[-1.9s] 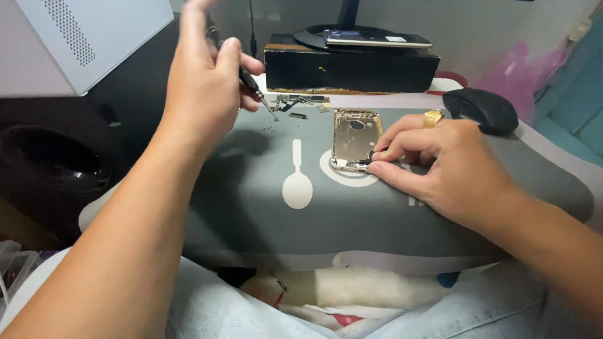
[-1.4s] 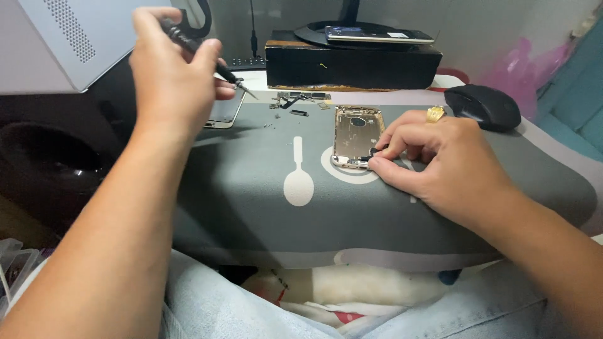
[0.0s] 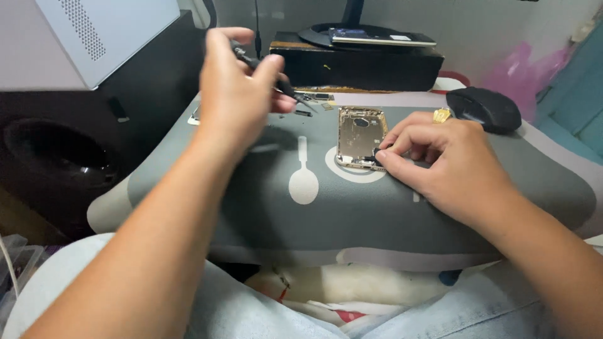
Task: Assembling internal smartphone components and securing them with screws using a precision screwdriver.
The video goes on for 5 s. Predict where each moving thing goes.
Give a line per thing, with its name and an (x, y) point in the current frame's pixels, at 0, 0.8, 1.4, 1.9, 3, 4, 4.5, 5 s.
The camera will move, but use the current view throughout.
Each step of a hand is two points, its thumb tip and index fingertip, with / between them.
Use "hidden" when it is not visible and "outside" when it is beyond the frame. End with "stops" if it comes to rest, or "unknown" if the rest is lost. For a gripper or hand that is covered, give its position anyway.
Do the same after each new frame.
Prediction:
black precision screwdriver: (270, 77) (342, 111) (342, 112) (343, 113) (342, 90) (356, 98) (374, 98) (376, 98)
left hand: (275, 58)/(253, 41) (352, 89)/(326, 82) (357, 93)/(329, 89) (355, 94)/(331, 86) (366, 63)/(345, 37) (381, 78)/(368, 49) (378, 77)/(398, 37) (383, 78)/(392, 37)
right hand: (382, 157)/(393, 175) (378, 158)/(390, 172) (378, 156)/(393, 171) (378, 157)/(393, 171) (371, 168)/(385, 166) (371, 170)/(384, 166) (371, 171)/(390, 167) (370, 172)/(393, 170)

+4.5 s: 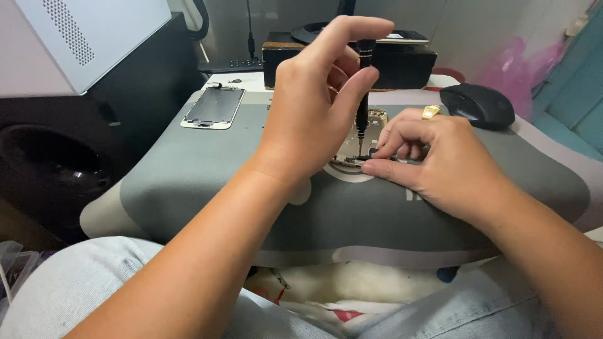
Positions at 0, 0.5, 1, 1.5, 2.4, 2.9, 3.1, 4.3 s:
black precision screwdriver: (364, 96) (365, 96) (370, 95) (372, 94) (380, 96) (367, 94) (368, 94) (364, 97)
left hand: (368, 75)/(386, 34) (372, 76)/(380, 34) (382, 85)/(390, 36) (381, 89)/(392, 34) (361, 100)/(408, 36) (379, 110)/(381, 37) (378, 107)/(384, 38) (378, 90)/(381, 39)
right hand: (364, 169)/(382, 165) (363, 170)/(385, 168) (366, 169)/(388, 166) (367, 168)/(386, 168) (368, 169)/(383, 165) (374, 157)/(379, 163) (372, 162)/(383, 165) (370, 161)/(386, 167)

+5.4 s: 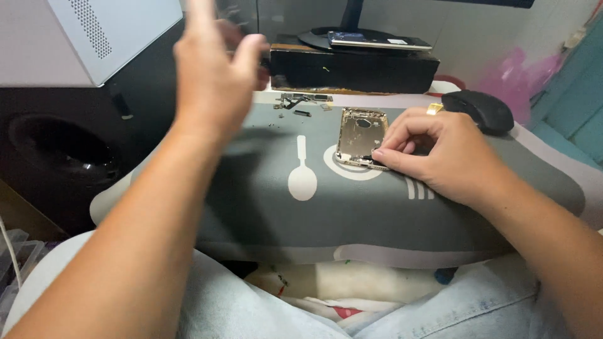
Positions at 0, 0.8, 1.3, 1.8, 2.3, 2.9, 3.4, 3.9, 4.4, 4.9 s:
black precision screwdriver: (253, 60) (241, 77) (237, 78) (237, 81) (238, 79) (279, 70) (326, 89) (327, 87) (331, 82) (360, 89)
left hand: (258, 38)/(232, 26) (238, 67)/(228, 34) (231, 64)/(220, 34) (227, 67)/(220, 41) (235, 64)/(217, 36) (276, 54)/(247, 37) (323, 75)/(298, 55) (324, 76)/(301, 52) (330, 73)/(309, 42) (364, 80)/(354, 37)
right hand: (375, 156)/(384, 162) (377, 116)/(381, 131) (377, 116)/(380, 129) (379, 116)/(381, 128) (379, 115)/(382, 128) (369, 126)/(364, 122) (362, 133)/(368, 139) (362, 135)/(370, 141) (369, 125)/(371, 133) (387, 132)/(374, 129)

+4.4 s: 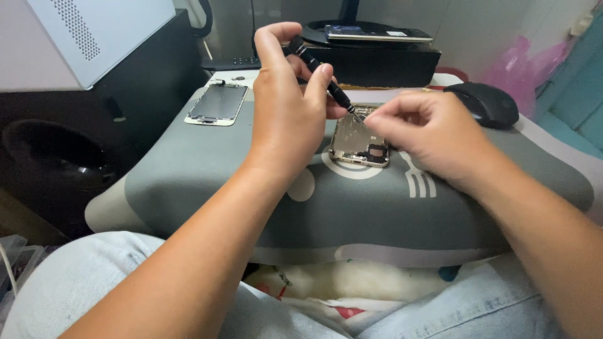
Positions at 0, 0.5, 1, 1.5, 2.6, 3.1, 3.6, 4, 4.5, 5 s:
gold phone back housing: (361, 135) (363, 136) (364, 136) (364, 137) (365, 138) (365, 139) (364, 138) (361, 134) (361, 135) (354, 160)
black precision screwdriver: (326, 78) (356, 84) (358, 86) (379, 90) (386, 90) (383, 91) (381, 91) (257, 45) (282, 59) (341, 67)
left hand: (325, 68)/(302, 36) (360, 74)/(348, 30) (363, 79)/(354, 36) (382, 80)/(396, 31) (387, 82)/(408, 33) (396, 82)/(402, 32) (390, 80)/(403, 33) (241, 19)/outside (279, 30)/outside (346, 51)/(329, 9)
right hand: (367, 122)/(370, 129) (386, 128)/(373, 125) (386, 126)/(371, 126) (389, 128)/(374, 130) (390, 130)/(380, 137) (386, 133)/(376, 137) (387, 130)/(375, 133) (394, 106)/(388, 115) (358, 164)/(382, 108) (399, 183)/(380, 120)

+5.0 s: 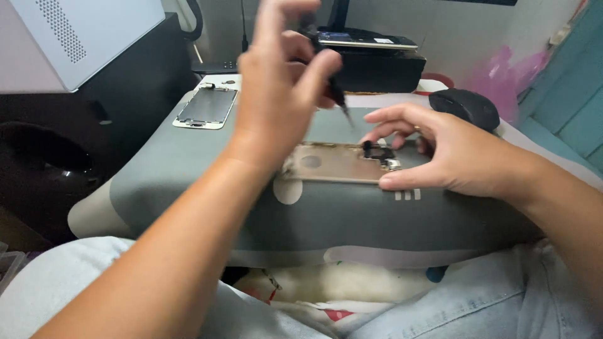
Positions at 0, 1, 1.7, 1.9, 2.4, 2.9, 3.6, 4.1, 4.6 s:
gold phone back housing: (341, 163) (341, 169) (357, 153) stops
black precision screwdriver: (327, 72) (371, 99) (217, 40) (217, 47) (216, 51) (224, 49) (228, 54) (227, 55) (238, 60)
black flex cable: (277, 103) (277, 103) (277, 103) (277, 103) (282, 97) (323, 144) (313, 146) (316, 151) (316, 151)
left hand: (332, 56)/(314, 16) (383, 90)/(393, 46) (193, 9)/outside (200, 22)/(181, 2) (199, 27)/(183, 5) (211, 28)/(192, 1) (212, 30)/(196, 5) (214, 31)/(195, 11) (228, 39)/(213, 11)
right hand: (384, 185)/(366, 123) (376, 185)/(361, 136) (380, 126)/(368, 108) (312, 96)/(312, 96) (310, 87)/(308, 96) (334, 138)/(340, 145) (315, 156)/(310, 145) (320, 171)/(309, 152) (318, 170)/(306, 144)

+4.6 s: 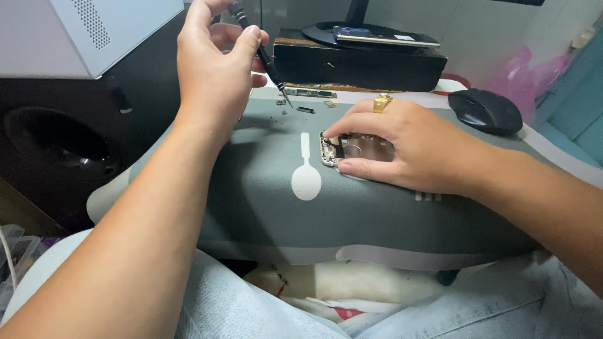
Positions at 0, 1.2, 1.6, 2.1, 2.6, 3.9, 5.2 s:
black precision screwdriver: (262, 53) (259, 65) hidden hidden hidden (227, 65) (246, 72)
left hand: (253, 31)/(239, 2) (252, 36)/(261, 4) (299, 117)/(328, 148) (299, 128)/(327, 159) (302, 126)/(328, 156) (230, 57)/(203, 32) (244, 64)/(226, 34)
right hand: (339, 168)/(326, 140) (350, 165)/(329, 146) (350, 164)/(329, 145) (350, 130)/(345, 138) (347, 133)/(352, 142) (361, 130)/(362, 129) (364, 128)/(361, 129)

